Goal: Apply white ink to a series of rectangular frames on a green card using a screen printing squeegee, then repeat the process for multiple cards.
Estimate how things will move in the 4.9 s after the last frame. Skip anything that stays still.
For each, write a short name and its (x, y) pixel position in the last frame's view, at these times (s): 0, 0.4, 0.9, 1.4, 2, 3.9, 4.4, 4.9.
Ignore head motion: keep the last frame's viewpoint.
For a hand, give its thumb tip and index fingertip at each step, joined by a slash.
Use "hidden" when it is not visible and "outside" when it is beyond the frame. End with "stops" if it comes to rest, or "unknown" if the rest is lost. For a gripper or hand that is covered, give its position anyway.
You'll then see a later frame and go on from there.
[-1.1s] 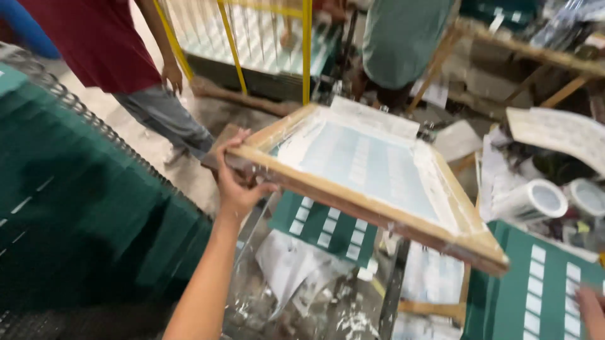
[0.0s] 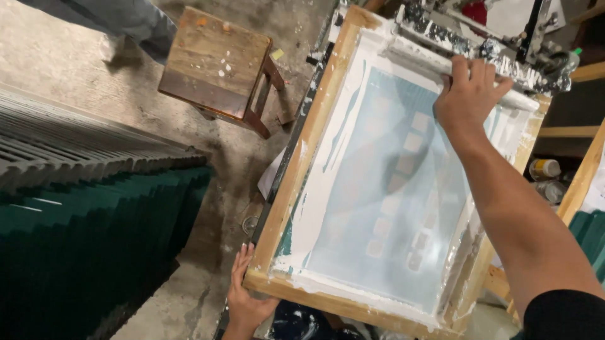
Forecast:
wooden screen printing frame: (392, 175) (394, 192) (393, 198) (391, 200) (397, 192) outside stops
ink-covered squeegee: (461, 74) (425, 152) (388, 320) (374, 324) (436, 156) (528, 21) (528, 21) hidden
green card with white squares: (600, 315) (600, 315) (600, 315) (600, 315) (600, 315) (558, 259) (400, 244) (365, 171)
left hand: (282, 283)/(250, 257) (285, 285)/(251, 261) (283, 272)/(243, 246) (289, 266)/(243, 238) (275, 272)/(247, 253) (502, 265)/(470, 228) (335, 239)/(324, 230) (322, 173)/(282, 153)
right hand: (451, 78)/(454, 68) (423, 138)/(428, 125) (391, 263)/(387, 247) (360, 278)/(369, 256) (429, 151)/(443, 134) unknown

